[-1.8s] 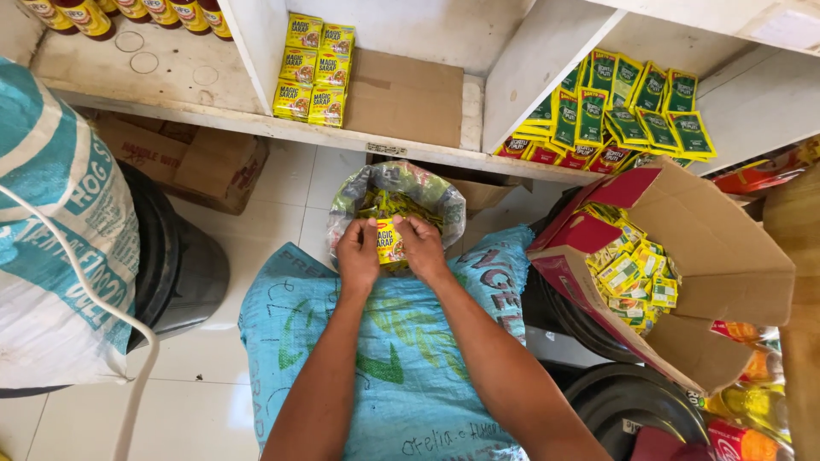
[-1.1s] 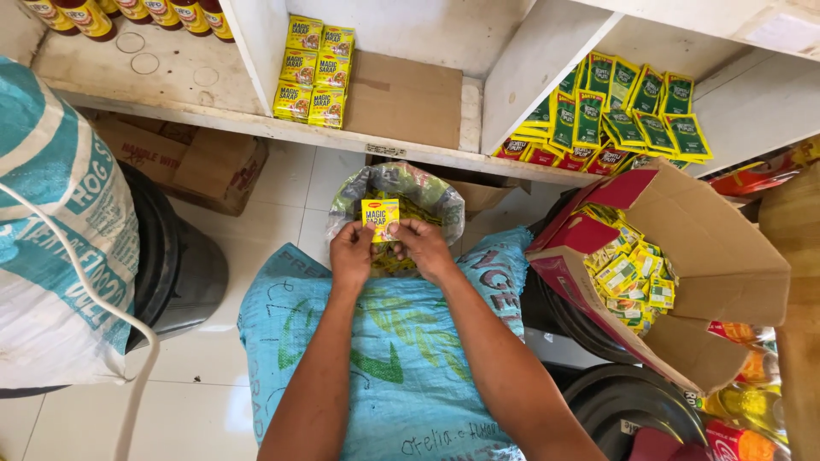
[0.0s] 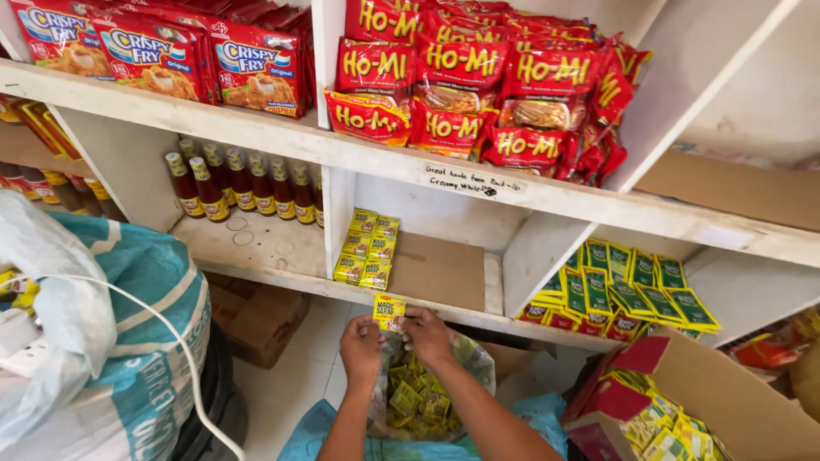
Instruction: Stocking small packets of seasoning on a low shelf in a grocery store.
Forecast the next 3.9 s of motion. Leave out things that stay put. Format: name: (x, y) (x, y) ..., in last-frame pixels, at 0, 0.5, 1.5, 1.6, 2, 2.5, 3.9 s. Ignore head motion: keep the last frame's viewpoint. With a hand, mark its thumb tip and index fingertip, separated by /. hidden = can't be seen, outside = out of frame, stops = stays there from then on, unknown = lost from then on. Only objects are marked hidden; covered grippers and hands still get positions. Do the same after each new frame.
yellow Magic Sarap seasoning packets: (388, 312) (361, 263) (359, 270) stops
left hand: (375, 322)/(374, 319) (351, 281)/(349, 276) (368, 309)/(361, 296) (379, 327)/(374, 318) (422, 425)/(421, 427) (424, 421)/(421, 422) (407, 428)/(404, 431)
right hand: (399, 319)/(403, 314) (374, 276)/(378, 273) (385, 287)/(385, 289) (400, 323)/(398, 326) (430, 420)/(427, 421) (435, 431)/(435, 432) (411, 418)/(412, 407)

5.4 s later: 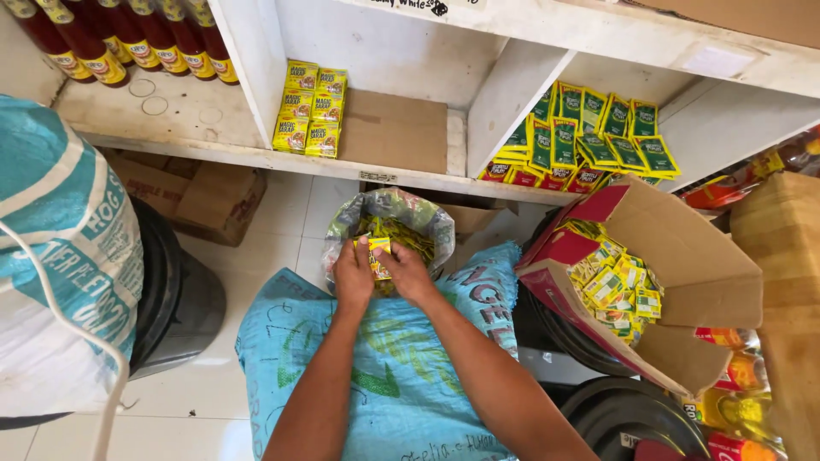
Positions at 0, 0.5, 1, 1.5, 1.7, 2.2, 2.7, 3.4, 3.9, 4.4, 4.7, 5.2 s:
yellow Magic Sarap seasoning packets: (379, 257) (383, 255) (384, 256) (379, 249) (377, 247) (374, 244) (375, 245) (377, 244) (376, 243) (375, 250) (374, 250) (364, 153)
left hand: (363, 238)/(362, 253) (367, 240)/(368, 253) (368, 240)/(372, 254) (362, 239)/(370, 244) (366, 241)/(371, 250) (374, 247)/(375, 253) (370, 245)/(376, 254) (365, 247)/(370, 251) (366, 253)/(363, 245) (364, 260)/(360, 253) (360, 259)/(356, 252) (347, 167)/(342, 151)
right hand: (375, 251)/(370, 253) (387, 242)/(380, 248) (395, 235)/(388, 247) (391, 242)/(386, 248) (395, 240)/(389, 246) (385, 252)/(385, 255) (385, 251)/(385, 255) (388, 250)/(388, 254) (389, 248)/(386, 251) (386, 254)/(385, 253) (384, 254)/(382, 255) (371, 154)/(370, 159)

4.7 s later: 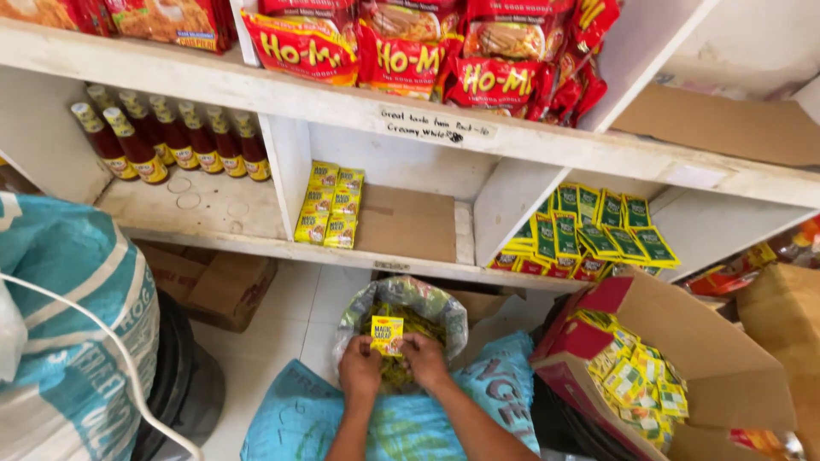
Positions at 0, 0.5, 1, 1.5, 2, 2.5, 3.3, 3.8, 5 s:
yellow Magic Sarap seasoning packets: (386, 336) (370, 228) (358, 193) (356, 195) (354, 198) stops
left hand: (374, 349)/(369, 341) (365, 258)/(360, 242) (368, 229)/(364, 211) (367, 224)/(360, 206) (371, 225)/(362, 203) (395, 291)/(391, 286) (408, 404)/(403, 402) (401, 398)/(396, 402) (392, 390)/(394, 390)
right hand: (397, 343)/(395, 344) (386, 244)/(385, 248) (374, 204)/(375, 203) (375, 209)/(379, 202) (377, 210)/(378, 208) (402, 293)/(394, 292) (404, 387)/(405, 391) (418, 406)/(421, 406) (395, 386)/(391, 374)

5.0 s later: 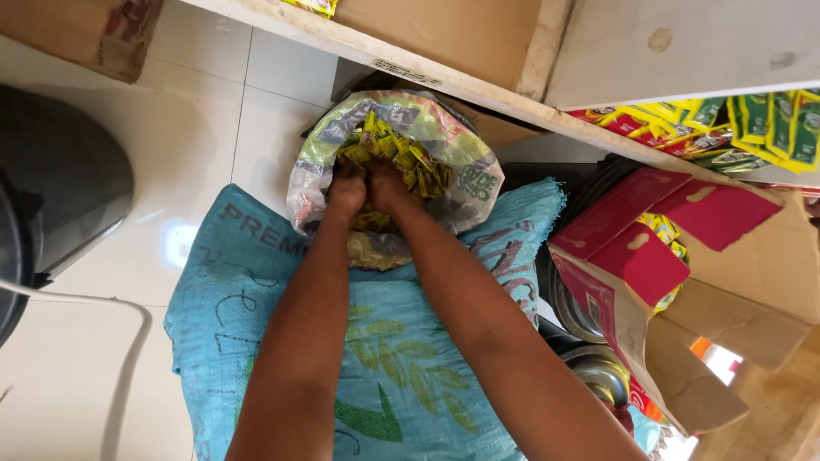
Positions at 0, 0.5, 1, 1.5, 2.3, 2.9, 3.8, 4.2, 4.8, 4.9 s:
yellow Magic Sarap seasoning packets: hidden (372, 155) (403, 206) (386, 220) (386, 221) (381, 191) (347, 55) outside outside outside
left hand: (359, 179)/(361, 178) (351, 145)/(350, 134) (382, 190)/(384, 203) (367, 191)/(363, 199) (369, 192)/(366, 205) (340, 185)/(344, 189) (322, 82)/(310, 49) outside outside outside
right hand: (367, 186)/(363, 169) (376, 156)/(381, 150) (402, 204)/(393, 191) (388, 190)/(374, 189) (399, 179)/(385, 194) (392, 186)/(386, 189) (366, 60)/(363, 65) outside outside outside

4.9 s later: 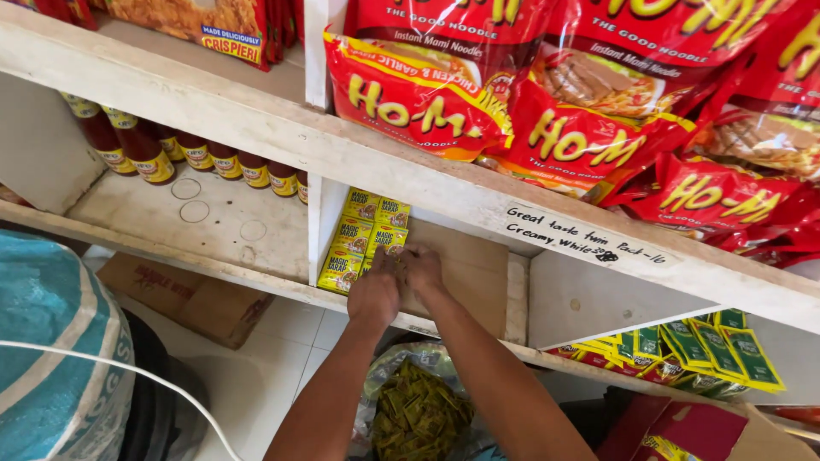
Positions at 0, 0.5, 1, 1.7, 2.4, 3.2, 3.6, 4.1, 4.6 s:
yellow Magic Sarap seasoning packets: (387, 245) (388, 243) (373, 263) stops
left hand: (392, 282)/(390, 254) (390, 284)/(387, 252) (433, 404)/(426, 402) outside (406, 453)/(405, 445) (384, 406)/(382, 404) (394, 408)/(392, 396) (388, 399)/(387, 402) (389, 379)/(385, 375)
right hand: (398, 250)/(397, 250) (400, 250)/(403, 251) (418, 376)/(423, 376) (412, 444)/(408, 447) (398, 422)/(402, 424) (408, 415)/(409, 409) (409, 411)/(408, 400) (404, 415)/(396, 402) (402, 396)/(400, 391)

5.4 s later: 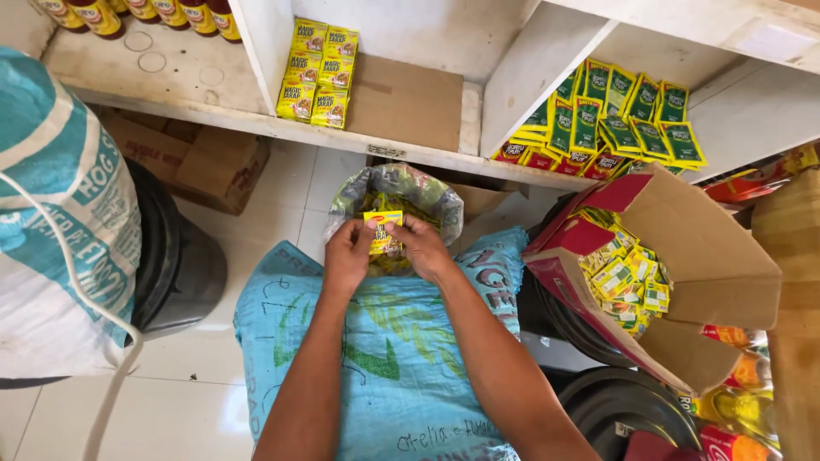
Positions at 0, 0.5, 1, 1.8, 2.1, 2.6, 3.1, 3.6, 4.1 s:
yellow Magic Sarap seasoning packets: (383, 232) (381, 230) (378, 230) (380, 229) (377, 223) (365, 206) (350, 170) (338, 140) (336, 139)
left hand: (370, 224)/(371, 232) (372, 224)/(370, 237) (371, 223)/(369, 235) (369, 221)/(374, 228) (375, 233)/(375, 237) (352, 222)/(348, 218) (336, 184)/(331, 175) (341, 163)/(324, 143) (344, 165)/(328, 145)
right hand: (388, 225)/(382, 221) (387, 218)/(379, 222) (384, 219)/(378, 226) (390, 216)/(384, 224) (395, 220)/(391, 225) (378, 215)/(377, 217) (365, 177)/(365, 179) (353, 148)/(355, 148) (351, 146)/(357, 149)

